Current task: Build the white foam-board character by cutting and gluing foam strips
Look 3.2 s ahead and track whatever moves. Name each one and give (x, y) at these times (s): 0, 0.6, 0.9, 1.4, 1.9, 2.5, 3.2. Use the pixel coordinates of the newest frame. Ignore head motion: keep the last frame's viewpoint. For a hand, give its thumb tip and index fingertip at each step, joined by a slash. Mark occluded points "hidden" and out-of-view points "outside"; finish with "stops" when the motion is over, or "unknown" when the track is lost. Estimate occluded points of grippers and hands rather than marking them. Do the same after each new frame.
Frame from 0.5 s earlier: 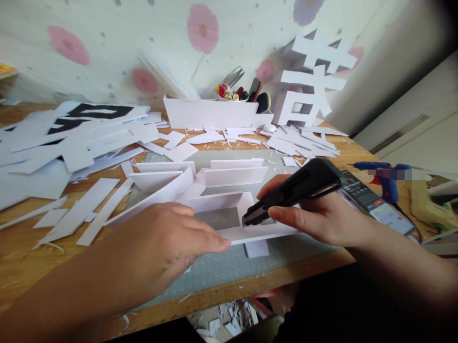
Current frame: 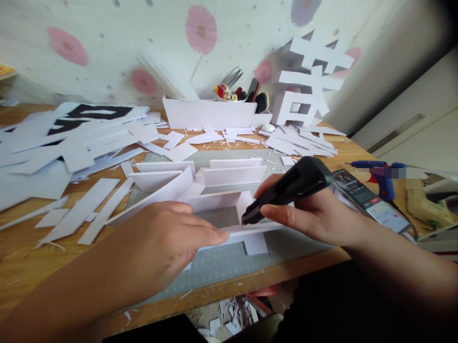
black utility knife: (288, 190) (379, 129) (297, 180) stops
long white foam strip: (249, 231) (269, 223) (279, 213) (296, 207) (334, 252) hidden (226, 178)
left hand: (205, 241)/(228, 245) (197, 226)/(227, 229) (194, 212)/(221, 218) (181, 258)/(224, 266) (267, 296)/(257, 208) unknown
right hand: (261, 209)/(262, 209) (318, 149)/(309, 148) (302, 166)/(291, 148) (291, 230)/(277, 181) (350, 339)/(325, 197) unknown

